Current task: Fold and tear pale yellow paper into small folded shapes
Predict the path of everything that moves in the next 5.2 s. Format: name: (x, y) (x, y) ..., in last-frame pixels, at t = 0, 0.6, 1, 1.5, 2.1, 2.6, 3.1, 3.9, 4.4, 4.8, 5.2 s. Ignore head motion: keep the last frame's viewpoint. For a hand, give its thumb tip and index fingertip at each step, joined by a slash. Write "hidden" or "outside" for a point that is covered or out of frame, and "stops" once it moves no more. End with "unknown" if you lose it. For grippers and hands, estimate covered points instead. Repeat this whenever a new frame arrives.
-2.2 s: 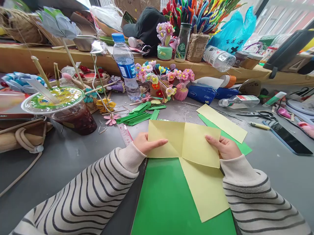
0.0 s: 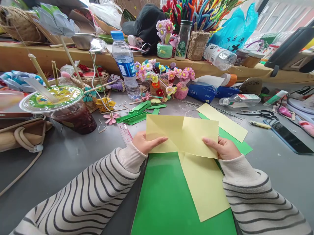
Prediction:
pale yellow paper piece: (183, 135) (184, 139) (183, 136) (181, 144) (180, 144) (183, 144) (187, 145) (188, 144) (188, 144) (189, 143) (191, 143)
small pink ruler: (125, 133) (125, 133) (125, 133) (131, 145) (121, 159) (174, 161) (176, 160) stops
left hand: (168, 138)/(164, 134) (166, 139)/(165, 136) (168, 138)/(165, 136) (135, 165)/(135, 137) (106, 181)/(128, 167) (177, 194)/(179, 167) (182, 168)/(175, 140) (181, 166)/(177, 140) (182, 167)/(177, 140) (181, 166)/(177, 140) (180, 165)/(177, 140)
right hand: (203, 139)/(201, 138) (202, 138)/(201, 139) (204, 136)/(203, 135) (201, 141)/(199, 141) (200, 141)/(198, 143) stops

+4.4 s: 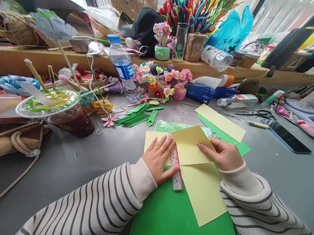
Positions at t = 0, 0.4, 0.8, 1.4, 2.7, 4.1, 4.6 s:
pale yellow paper piece: (186, 146) (188, 144) (189, 145) (190, 144) (184, 151) (176, 164) (193, 136)

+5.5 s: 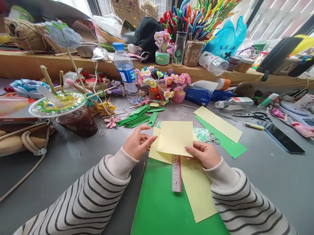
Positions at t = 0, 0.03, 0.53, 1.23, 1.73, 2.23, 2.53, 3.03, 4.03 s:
pale yellow paper piece: (176, 138) (175, 138) (159, 132) (134, 131) (134, 131) (134, 131) (134, 131) (158, 123) (187, 130)
pale yellow paper square: (158, 151) (158, 151) (150, 150) (126, 146) (126, 146) (126, 146) (129, 149) (159, 146) (160, 133)
small pink ruler: (177, 166) (177, 166) (171, 163) (171, 161) (170, 154) (159, 143) stops
long pale yellow paper sheet: (198, 181) (198, 181) (198, 181) (198, 181) (197, 173) (198, 156) (200, 151) (198, 128) (193, 124)
left hand: (158, 138)/(151, 129) (158, 138)/(151, 130) (148, 135)/(140, 120) (168, 177)/(174, 156) (179, 200)/(178, 157) (139, 134)/(125, 122) (125, 133)/(115, 126) (146, 130)/(140, 131) (171, 128)/(171, 133)
right hand: (186, 147)/(182, 146) (185, 148)/(181, 147) (176, 165)/(172, 153) (201, 138)/(204, 144) (198, 150)/(207, 154) (204, 138)/(207, 141) (206, 135)/(209, 138) (208, 120)/(211, 121) (192, 133)/(189, 125)

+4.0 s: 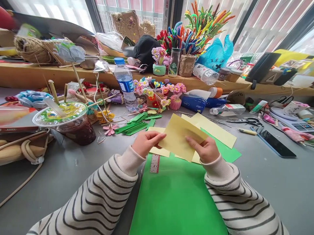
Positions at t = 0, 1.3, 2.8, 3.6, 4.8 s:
pale yellow paper piece: (182, 137) (179, 164) (178, 166) (178, 167) (176, 164)
left hand: (167, 135)/(167, 139) (177, 158)/(178, 159) (176, 156)/(173, 160) (175, 157)/(173, 160) (173, 152)/(170, 156)
right hand: (187, 140)/(184, 132) (180, 147)/(180, 149) (178, 147)/(180, 154) (177, 148)/(182, 156) (178, 147)/(181, 152)

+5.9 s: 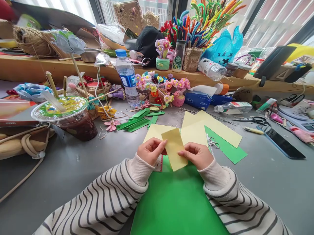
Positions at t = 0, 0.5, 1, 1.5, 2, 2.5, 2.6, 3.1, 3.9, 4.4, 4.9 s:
pale yellow paper piece: (175, 149) (169, 142) (174, 141) (174, 145) (173, 140) (177, 148) (176, 146) (177, 136) (171, 139) (175, 143) (172, 137)
left hand: (170, 142)/(167, 147) (164, 138)/(159, 143) (163, 140)/(153, 128) (170, 149)/(176, 149) (164, 142)/(170, 142) (170, 151)/(177, 150) (169, 149)/(175, 149) (156, 135)/(160, 133) (166, 145)/(172, 143) (168, 149)/(175, 147) (161, 139)/(166, 136)
right hand: (178, 151)/(183, 156) (179, 149)/(182, 152) (189, 142)/(187, 144) (182, 154)/(179, 151) (190, 144)/(186, 143) (183, 153)/(180, 151) (185, 151)/(181, 149) (193, 144)/(187, 142) (189, 146)/(185, 143) (183, 149)/(178, 147) (188, 145)/(183, 143)

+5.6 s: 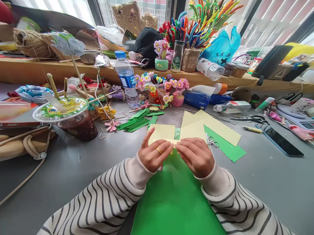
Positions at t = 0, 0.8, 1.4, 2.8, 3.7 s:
left hand: (169, 148)/(176, 147) (168, 147)/(173, 146) (167, 148)/(174, 147) (165, 145)/(170, 143) (161, 142)/(165, 140)
right hand: (179, 149)/(177, 146) (180, 150)/(176, 147) (180, 149)/(176, 147) (184, 148)/(179, 145) (192, 141)/(185, 137)

